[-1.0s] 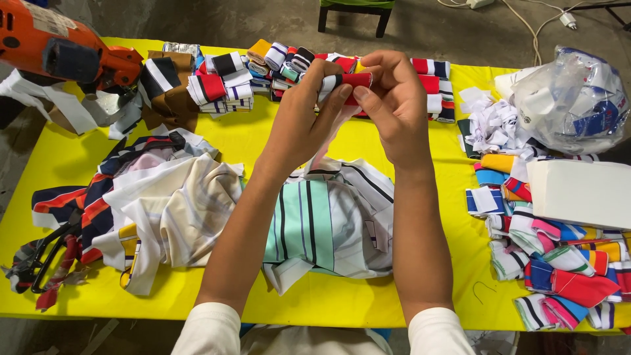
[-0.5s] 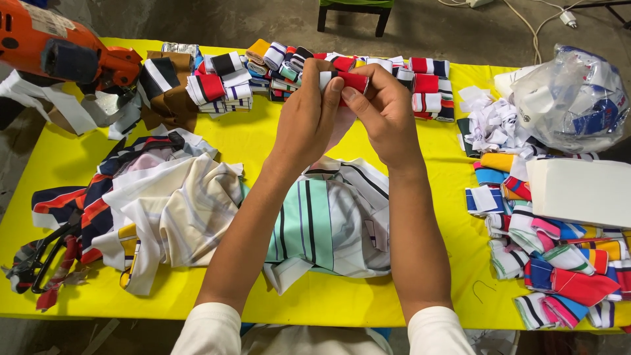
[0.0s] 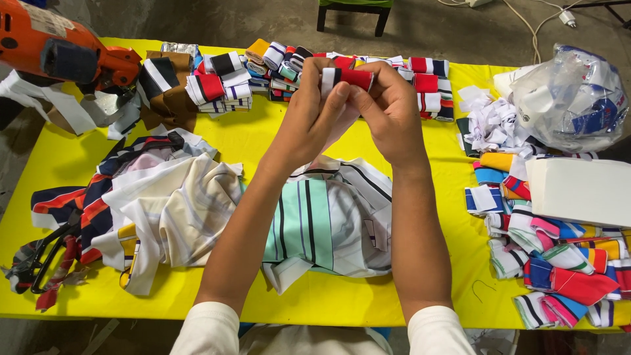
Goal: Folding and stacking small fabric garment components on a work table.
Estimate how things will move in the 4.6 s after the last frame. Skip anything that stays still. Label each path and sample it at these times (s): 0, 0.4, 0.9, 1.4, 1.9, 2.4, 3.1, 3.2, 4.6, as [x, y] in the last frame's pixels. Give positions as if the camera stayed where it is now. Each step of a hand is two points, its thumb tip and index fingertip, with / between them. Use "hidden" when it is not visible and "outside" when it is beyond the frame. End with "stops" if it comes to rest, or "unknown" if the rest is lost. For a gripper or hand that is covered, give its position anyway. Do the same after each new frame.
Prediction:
left hand: [343, 85]/[336, 81] [346, 91]/[345, 86] [337, 80]/[336, 85] [335, 78]/[337, 74] [336, 75]/[336, 68] [319, 86]/[342, 82] [333, 76]/[337, 74] [330, 75]/[334, 71] [344, 91]/[344, 81]
right hand: [348, 87]/[347, 77] [354, 86]/[353, 76] [346, 90]/[343, 81] [352, 85]/[343, 77] [351, 92]/[354, 71] [382, 78]/[373, 72] [343, 86]/[355, 33] [344, 84]/[348, 52] [361, 88]/[365, 76]

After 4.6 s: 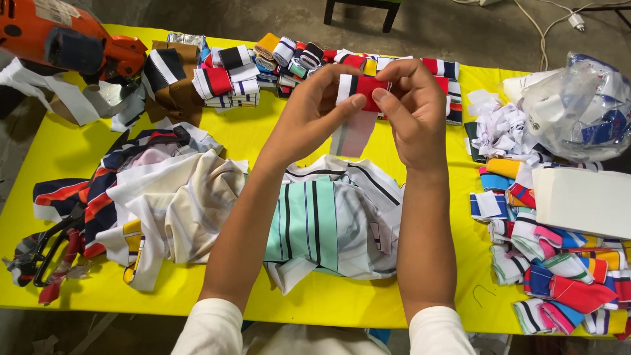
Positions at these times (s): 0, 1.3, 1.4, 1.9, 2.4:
right hand: [377, 92]/[382, 80] [388, 83]/[387, 47] [380, 85]/[371, 55] [363, 97]/[361, 86] [370, 100]/[372, 84]

